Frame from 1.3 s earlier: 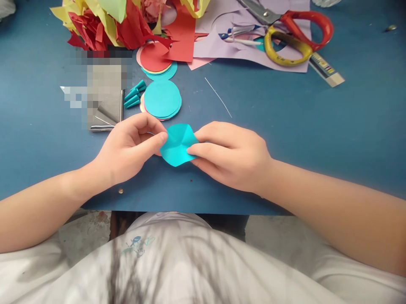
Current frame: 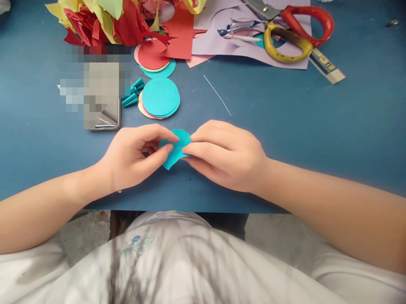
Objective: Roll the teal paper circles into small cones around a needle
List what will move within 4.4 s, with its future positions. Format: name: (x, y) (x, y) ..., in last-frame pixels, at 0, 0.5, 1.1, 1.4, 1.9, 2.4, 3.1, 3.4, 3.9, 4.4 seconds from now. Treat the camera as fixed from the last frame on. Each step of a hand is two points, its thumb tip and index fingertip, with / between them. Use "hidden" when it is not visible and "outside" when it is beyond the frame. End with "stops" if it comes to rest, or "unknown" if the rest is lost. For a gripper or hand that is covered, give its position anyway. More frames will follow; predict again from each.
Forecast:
teal paper circle: (176, 149) (180, 150) (179, 144) (179, 146) (174, 138) (178, 140) (183, 158) (178, 153) stops
left hand: (175, 149)/(177, 147) (180, 156)/(177, 146) (180, 155)/(175, 136) (183, 162)/(182, 141) (185, 155)/(170, 146) (188, 161)/(180, 156) (182, 156)/(178, 155) (168, 148)/(171, 153) (164, 145)/(161, 151) (164, 146)/(160, 152)
right hand: (186, 152)/(184, 160) (187, 150)/(189, 161) (181, 152)/(187, 143) (185, 150)/(184, 150) (185, 146)/(182, 151) (188, 149)/(187, 156) (187, 149)/(187, 154) (180, 143)/(177, 148) (178, 144)/(177, 153) (174, 173)/(174, 154)

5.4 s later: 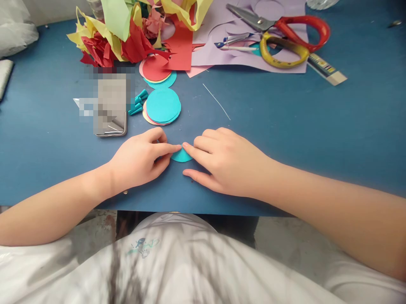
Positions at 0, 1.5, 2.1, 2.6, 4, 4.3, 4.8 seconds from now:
teal paper circle: (181, 155) (182, 150) (178, 144) (178, 147) (182, 155) (176, 152) (176, 152)
left hand: (167, 153)/(179, 151) (172, 155)/(170, 155) (171, 156)/(167, 161) (188, 167)/(171, 149) (179, 156)/(177, 145) (172, 152)/(176, 135) (166, 151)/(167, 136)
right hand: (185, 167)/(184, 149) (188, 150)/(181, 145) (185, 156)/(179, 148) (189, 152)/(179, 153) (187, 152)/(202, 152) (185, 152)/(183, 158) (186, 157)/(190, 160)

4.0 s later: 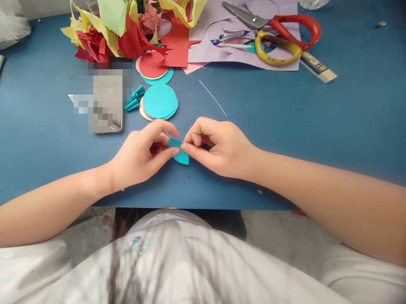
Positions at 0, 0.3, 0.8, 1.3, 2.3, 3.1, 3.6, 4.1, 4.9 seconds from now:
teal paper circle: (179, 151) (173, 149) (173, 149) (174, 148) (180, 139) (177, 145) (174, 150) (176, 152) (176, 145)
left hand: (176, 152)/(174, 141) (170, 148)/(174, 131) (163, 147)/(164, 133) (170, 146)/(162, 145) (171, 148)/(165, 140) (178, 165)/(177, 149) (175, 157)/(175, 154) (172, 152)/(176, 152) (169, 166)/(176, 146)
right hand: (184, 148)/(199, 148) (182, 148)/(181, 154) (183, 154)/(187, 156) (184, 151)/(180, 148) (189, 141)/(191, 147) (185, 151)/(184, 154) (181, 154)/(182, 149) (184, 152)/(183, 158) (182, 158)/(179, 156)

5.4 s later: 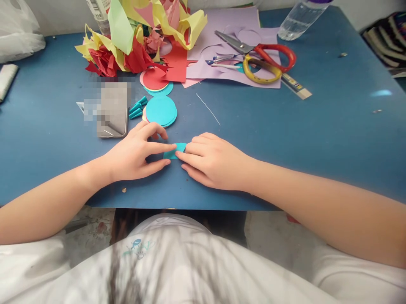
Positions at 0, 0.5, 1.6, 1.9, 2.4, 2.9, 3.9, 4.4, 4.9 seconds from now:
teal paper circle: (176, 151) (176, 150) (178, 156) (177, 158) (176, 154) (169, 165) (166, 132) (165, 105) (155, 104)
left hand: (165, 161)/(176, 150) (164, 161)/(176, 152) (165, 170)/(177, 163) (164, 176)/(180, 168) (160, 161)/(178, 157) (165, 164)/(165, 167) (168, 133)/(167, 126) (173, 115)/(169, 98) (170, 108)/(160, 105)
right hand: (182, 163)/(178, 159) (182, 166)/(181, 166) (185, 154)/(185, 154) (184, 152)/(182, 153) (187, 146)/(191, 152) (189, 139)/(191, 146) (241, 78)/(243, 90) (224, 87)/(231, 82) unknown

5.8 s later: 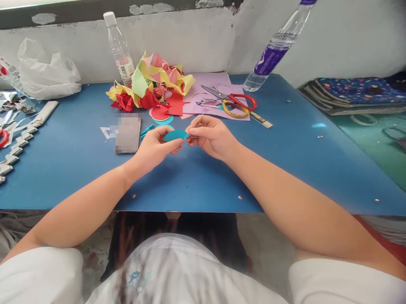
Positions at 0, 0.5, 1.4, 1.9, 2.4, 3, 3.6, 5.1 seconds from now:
long thin needle: (189, 135) (188, 134) (192, 125) (195, 126) (194, 125) (187, 129) stops
left hand: (189, 145)/(179, 140) (191, 142)/(178, 136) (189, 140)/(177, 137) (194, 143)/(179, 139) (192, 143)/(179, 142) (192, 144)/(179, 150) (189, 144)/(180, 148) (195, 146)/(183, 150)
right hand: (185, 134)/(192, 132) (186, 134)/(190, 134) (178, 142)/(182, 142) (180, 143)/(187, 146) (181, 142)/(185, 143) (181, 139)/(185, 140) (180, 141)/(183, 142) (180, 144)/(185, 143)

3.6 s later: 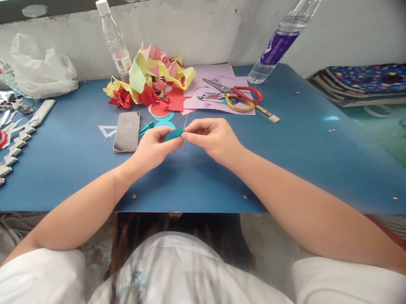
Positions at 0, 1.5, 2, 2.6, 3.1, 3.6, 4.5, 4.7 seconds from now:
left hand: (189, 141)/(180, 145) (196, 143)/(183, 147) (193, 143)/(180, 148) (196, 143)/(181, 149) (197, 140)/(180, 148) (198, 145)/(182, 150) (189, 142)/(182, 145) (189, 143)/(182, 145)

